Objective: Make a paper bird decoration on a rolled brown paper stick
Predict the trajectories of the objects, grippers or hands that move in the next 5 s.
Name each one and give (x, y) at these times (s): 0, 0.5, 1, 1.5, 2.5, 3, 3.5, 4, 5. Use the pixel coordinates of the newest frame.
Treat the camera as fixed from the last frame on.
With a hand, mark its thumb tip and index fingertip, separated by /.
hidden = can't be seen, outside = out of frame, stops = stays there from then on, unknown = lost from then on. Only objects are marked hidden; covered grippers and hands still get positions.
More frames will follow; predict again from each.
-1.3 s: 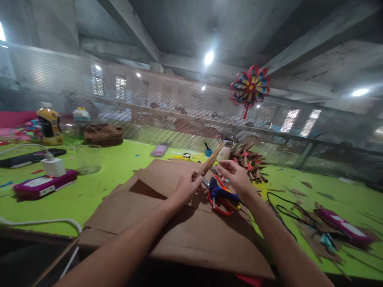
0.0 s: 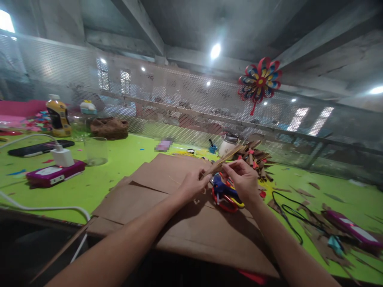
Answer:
brown pleated paper bird on a rolled stick with a blue star: (216, 166) (209, 164) (209, 161) (210, 158) (208, 158) (208, 157) (208, 156) (208, 157) (206, 162)
left hand: (212, 176)/(209, 180) (207, 172)/(205, 176) (205, 170)/(207, 175) (206, 169)/(208, 172) (204, 167)/(205, 174) (205, 165)/(204, 173) (205, 165)/(205, 173) (204, 165)/(205, 174) (203, 171)/(207, 173)
right hand: (225, 167)/(226, 168) (214, 178)/(212, 180) (211, 179)/(207, 180) (210, 180)/(206, 177) (205, 187)/(204, 173) (204, 188)/(204, 172) (204, 187)/(203, 173) (204, 188)/(203, 172) (206, 185)/(213, 164)

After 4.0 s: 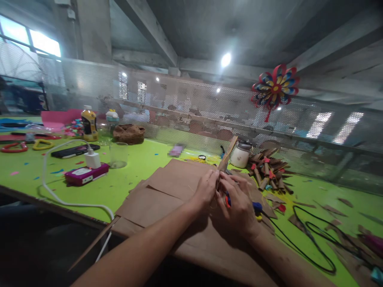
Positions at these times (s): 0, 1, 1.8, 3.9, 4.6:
brown pleated paper bird on a rolled stick with a blue star: (224, 163) (222, 168) (218, 170) (215, 171) (210, 168)
blue hot glue gun: (233, 199) (233, 199) (233, 199) hidden (249, 170)
left hand: (219, 171)/(220, 180) (218, 178)/(222, 180) (223, 181)/(217, 179) (215, 172)/(217, 176) (209, 169)/(212, 173)
right hand: (220, 195)/(219, 179) (222, 192)/(229, 172) (232, 181)/(233, 169) unknown

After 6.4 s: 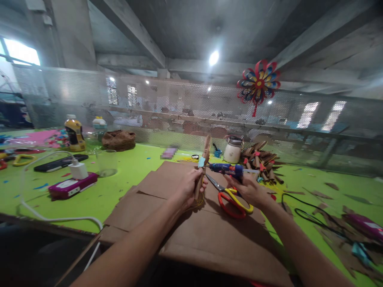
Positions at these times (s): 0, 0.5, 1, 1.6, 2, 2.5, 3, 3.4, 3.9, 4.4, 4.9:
brown pleated paper bird on a rolled stick with a blue star: (202, 168) (201, 167) (218, 173) (213, 171) (208, 169) (207, 167) (206, 164) (207, 164) (206, 165) (204, 164) (199, 162)
blue hot glue gun: (228, 170) (227, 188) (225, 193) stops
left hand: (202, 171)/(203, 174) (202, 169)/(202, 173) (219, 180)/(216, 183) (214, 175)/(213, 179) (210, 172)/(210, 177) (210, 170)/(209, 173) (210, 170)/(210, 171) (211, 170)/(210, 172) (210, 170)/(210, 172) (206, 167)/(207, 172) (201, 166)/(198, 166)
right hand: (227, 178)/(227, 183) (232, 194)/(228, 185) (233, 162)/(231, 167) (229, 169)/(228, 169) (218, 178)/(217, 180) (213, 184)/(209, 170) (210, 187)/(210, 168) (209, 188)/(209, 168) (208, 188)/(210, 168) (224, 175)/(230, 159) (230, 171)/(225, 165)

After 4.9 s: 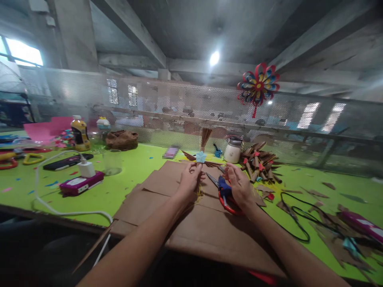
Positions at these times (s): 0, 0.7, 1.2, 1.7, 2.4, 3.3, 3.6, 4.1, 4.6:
brown pleated paper bird on a rolled stick with a blue star: (200, 162) (193, 160) (208, 162) (209, 161) (208, 159) (210, 160) (222, 171) (217, 164) (210, 160)
left hand: (203, 165)/(200, 165) (195, 163)/(193, 166) (211, 167)/(207, 169) (212, 169)/(212, 170) (210, 165)/(213, 165) (212, 167)/(215, 169) (222, 177)/(222, 182) (217, 171)/(218, 174) (211, 167)/(214, 170)
right hand: (231, 170)/(226, 165) (217, 179)/(216, 186) (202, 188)/(199, 187) (205, 189)/(205, 195) (202, 198)/(201, 201) (228, 172)/(224, 170) (249, 154)/(243, 153) (242, 159)/(242, 161) unknown

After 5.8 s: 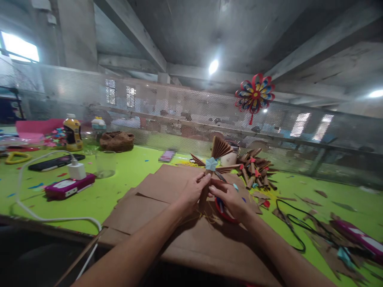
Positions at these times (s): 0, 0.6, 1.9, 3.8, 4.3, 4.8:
brown pleated paper bird on a rolled stick with a blue star: (210, 169) (215, 173) (216, 170) (213, 169) (228, 186) (226, 186)
left hand: (212, 176)/(215, 177) (198, 152)/(198, 153) (195, 160)/(196, 160) (215, 180)/(214, 181) (225, 196)/(228, 196) (227, 192)/(229, 196)
right hand: (210, 189)/(203, 180) (211, 186)/(209, 191) (213, 187)/(208, 189) (222, 186)/(218, 182) (241, 169)/(238, 164) (236, 167)/(235, 165)

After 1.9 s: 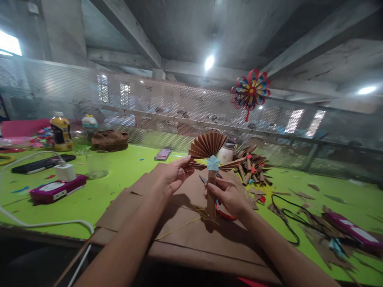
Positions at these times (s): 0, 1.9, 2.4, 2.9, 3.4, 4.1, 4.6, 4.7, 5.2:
brown pleated paper bird on a rolled stick with a blue star: (212, 168) (209, 168) (225, 184) (222, 184) (219, 182) (202, 169) (201, 165) stops
left hand: (191, 159)/(192, 158) (211, 178)/(211, 179) (222, 195)/(224, 194) (223, 191)/(225, 194) (223, 189)/(221, 191) (207, 172)/(210, 174) (205, 170)/(209, 171) (205, 170)/(209, 171) (203, 170)/(204, 171)
right hand: (210, 186)/(205, 188) (219, 184)/(214, 180) (237, 166)/(234, 162) (232, 165)/(232, 162) (225, 163)/(229, 166) (222, 169)/(216, 175) (204, 189)/(202, 188) (204, 186)/(204, 189) (202, 196)/(205, 203)

